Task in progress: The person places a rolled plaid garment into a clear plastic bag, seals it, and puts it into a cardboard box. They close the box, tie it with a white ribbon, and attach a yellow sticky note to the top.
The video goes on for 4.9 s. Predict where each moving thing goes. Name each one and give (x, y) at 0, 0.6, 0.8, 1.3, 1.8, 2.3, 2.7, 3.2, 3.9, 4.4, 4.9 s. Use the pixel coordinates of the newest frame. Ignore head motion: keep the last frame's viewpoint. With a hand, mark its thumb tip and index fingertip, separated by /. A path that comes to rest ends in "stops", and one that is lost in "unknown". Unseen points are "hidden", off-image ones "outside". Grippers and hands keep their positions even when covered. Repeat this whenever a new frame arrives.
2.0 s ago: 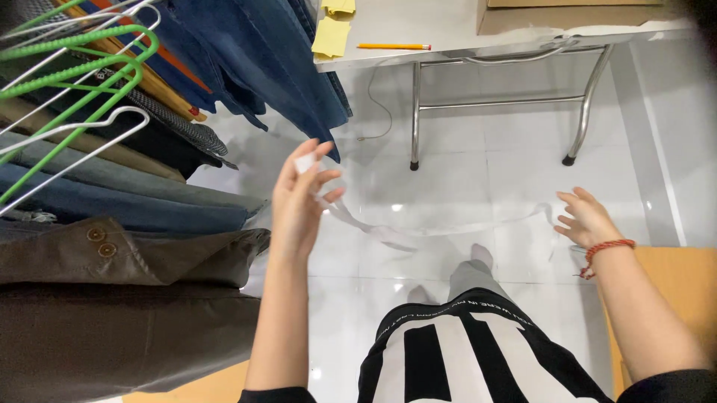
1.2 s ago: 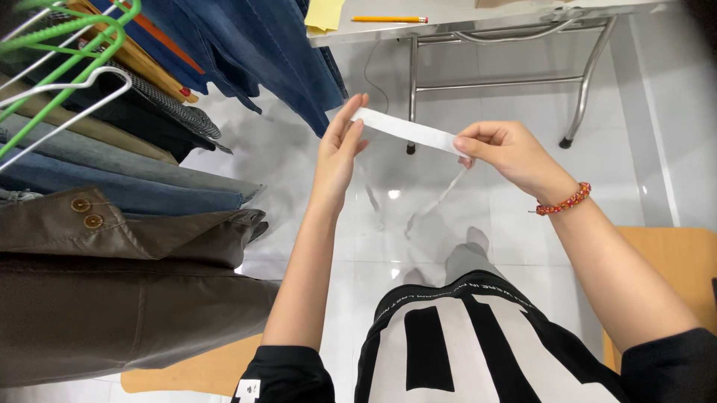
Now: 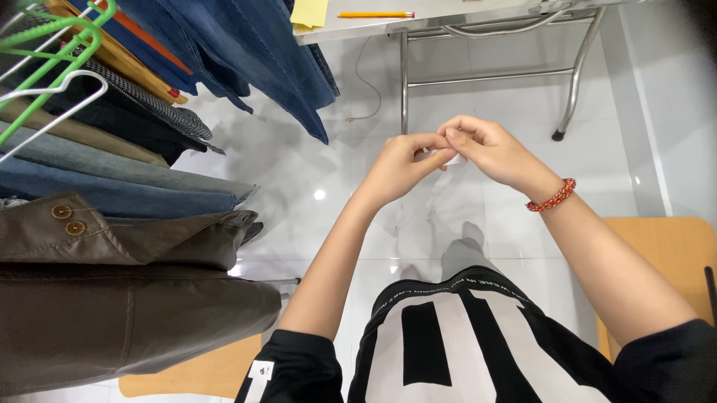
white ribbon: (446, 154) (446, 159) (437, 162) (471, 121) (574, 44) outside outside outside outside outside outside
left hand: (451, 157)/(456, 159) (418, 165)/(424, 167) (433, 165)/(438, 165) (471, 122)/(476, 124) (526, 35)/(512, 48) outside outside outside outside outside outside
right hand: (443, 132)/(431, 142) (464, 142)/(464, 154) (441, 135)/(436, 151) (463, 103)/(461, 120) (629, 41)/(632, 55) outside outside outside outside outside outside

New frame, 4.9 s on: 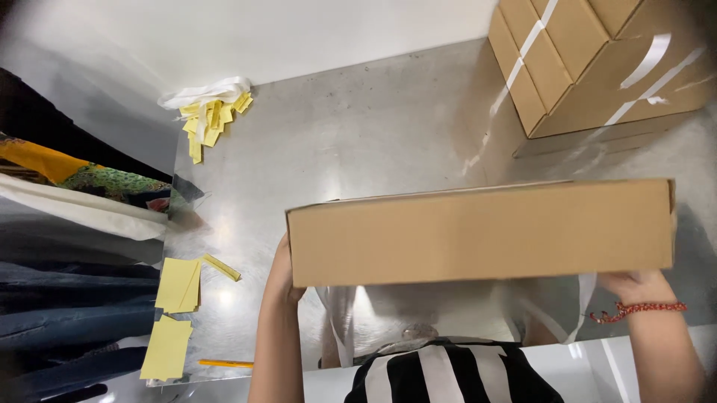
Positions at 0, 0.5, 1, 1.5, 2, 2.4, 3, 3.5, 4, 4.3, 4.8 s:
white ribbon: (482, 188) (614, 276) (614, 274) (551, 294) (461, 267) (482, 259) (447, 254) (464, 268) (483, 266) (482, 280) (492, 279)
flat brown cardboard box: (482, 233) (504, 196) (508, 186) stops
left hand: (307, 244)/(315, 242) (339, 215)/(348, 211) (348, 212)/(346, 220) (370, 253)/(369, 245) (470, 272)/(461, 268) (479, 265)/(474, 263) (480, 260)/(477, 255) (461, 281)/(472, 267) (454, 281)/(470, 272) (447, 292)/(468, 284) (444, 349)/(468, 340)
right hand: (610, 216)/(602, 202) (618, 221)/(618, 218) (630, 204)/(629, 207) (579, 239)/(573, 243) (462, 261)/(459, 272) (460, 268)/(457, 273) (462, 268)/(463, 257) (486, 282)/(477, 283) (514, 282)/(505, 284) (501, 276)/(495, 277) (491, 275)/(494, 275)

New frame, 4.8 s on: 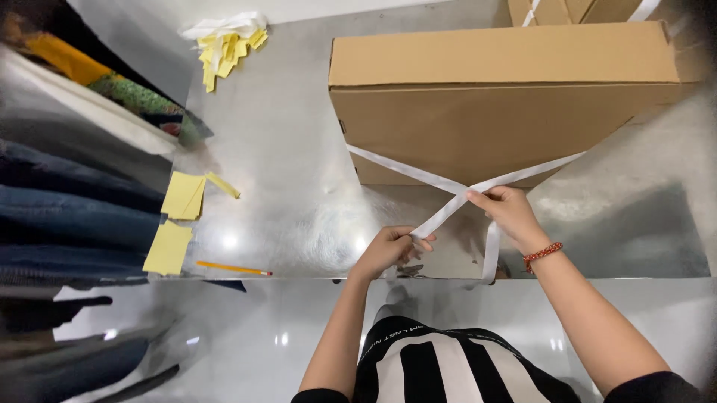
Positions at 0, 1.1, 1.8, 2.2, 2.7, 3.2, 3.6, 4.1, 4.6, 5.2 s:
white ribbon: (465, 193) (463, 187) (475, 185) (469, 179) (462, 170) (456, 150) (456, 149) (457, 151) (459, 163) (426, 161)
flat brown cardboard box: (493, 103) (493, 103) (493, 103) (493, 103) (493, 103) (485, 102) (485, 105) (490, 101) (500, 120) (460, 106)
right hand: (466, 195)/(470, 198) (470, 200)/(467, 198) (473, 202)/(471, 194) (471, 191)/(466, 198) (456, 199)/(443, 199) (444, 176)/(433, 186) (440, 173)/(432, 181) (445, 172)/(433, 179) (444, 173)/(433, 177) (435, 205)/(427, 208)

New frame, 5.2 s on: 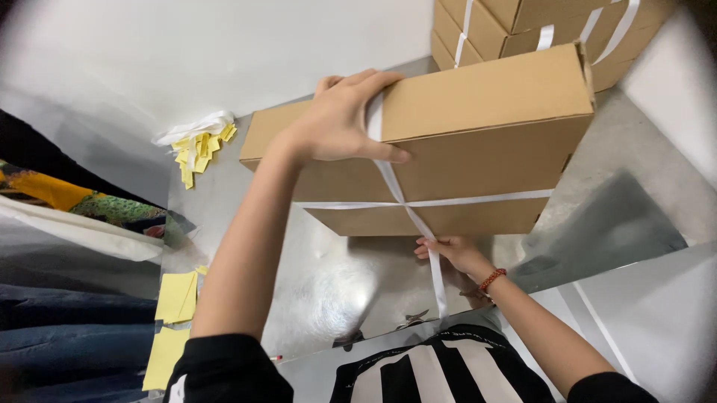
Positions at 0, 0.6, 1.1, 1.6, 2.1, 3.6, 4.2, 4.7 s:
white ribbon: (404, 204) (426, 192) (393, 198) (415, 202) (421, 203) (422, 205) (432, 207) (433, 205)
flat brown cardboard box: (420, 151) (378, 272) (417, 232) (432, 205) (436, 202) (443, 210) (446, 218) (446, 218)
left hand: (405, 162)/(404, 87) (343, 312)/(368, 217) (410, 276)/(421, 245) (439, 269)/(456, 260) (438, 266)/(436, 250) (423, 238)/(403, 214) (432, 239)/(414, 218) (435, 242)/(421, 225)
right hand: (424, 242)/(418, 247) (437, 147)/(427, 148) (433, 93)/(413, 96) (445, 215)/(433, 215) (464, 283)/(455, 278) (468, 160)/(460, 143) (434, 144)/(428, 141) (436, 139)/(431, 139)

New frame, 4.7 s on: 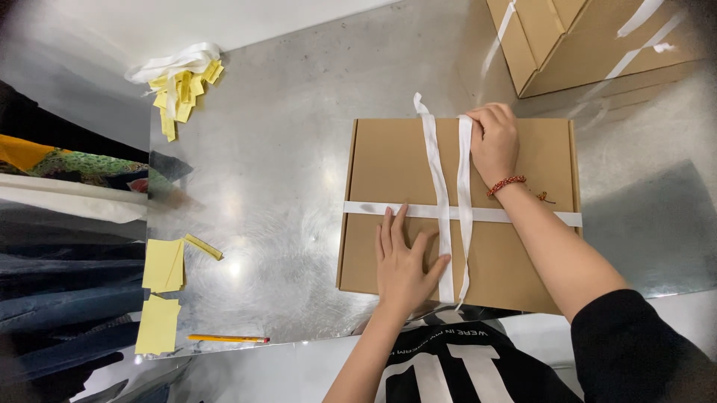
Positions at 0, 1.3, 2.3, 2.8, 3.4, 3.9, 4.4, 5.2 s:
white ribbon: (454, 213) (459, 233) (458, 240) (439, 241) (444, 228) (449, 229) (451, 230) (455, 241)
left hand: (448, 258)/(435, 234) (458, 265)/(442, 244) (453, 268)/(432, 234) (449, 265)/(446, 244) (448, 264)/(441, 240) stops
right hand: (472, 116)/(465, 117) (493, 206)/(496, 185) (512, 285)/(507, 283) (551, 160)/(553, 162) (470, 178)/(476, 173) (475, 232)/(484, 213) (473, 247)/(476, 242) (485, 301)/(482, 295)

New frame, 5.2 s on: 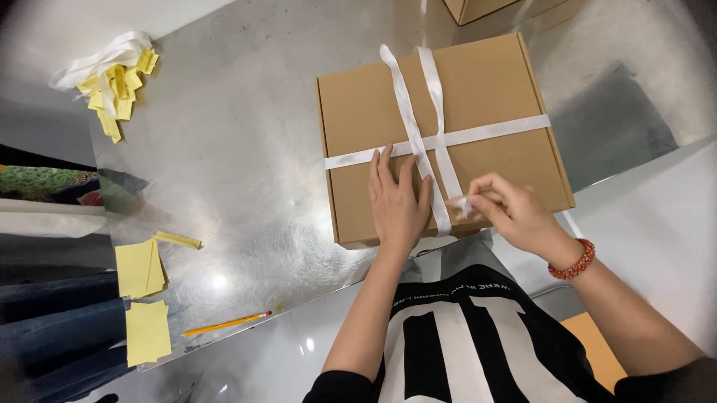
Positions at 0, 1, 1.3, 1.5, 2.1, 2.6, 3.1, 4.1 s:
left hand: (427, 178)/(413, 158) (431, 184)/(418, 175) (438, 195)/(423, 173) (441, 201)/(424, 172) (403, 176)/(402, 158) (397, 179)/(404, 167) (429, 181)/(430, 166) (418, 140)/(411, 136)
right hand: (472, 199)/(467, 195) (449, 151)/(444, 148) (407, 96)/(422, 80) (400, 85)/(412, 78) (450, 160)/(447, 142) (443, 186)/(431, 168) (441, 196)/(435, 175) (429, 171)/(427, 152)

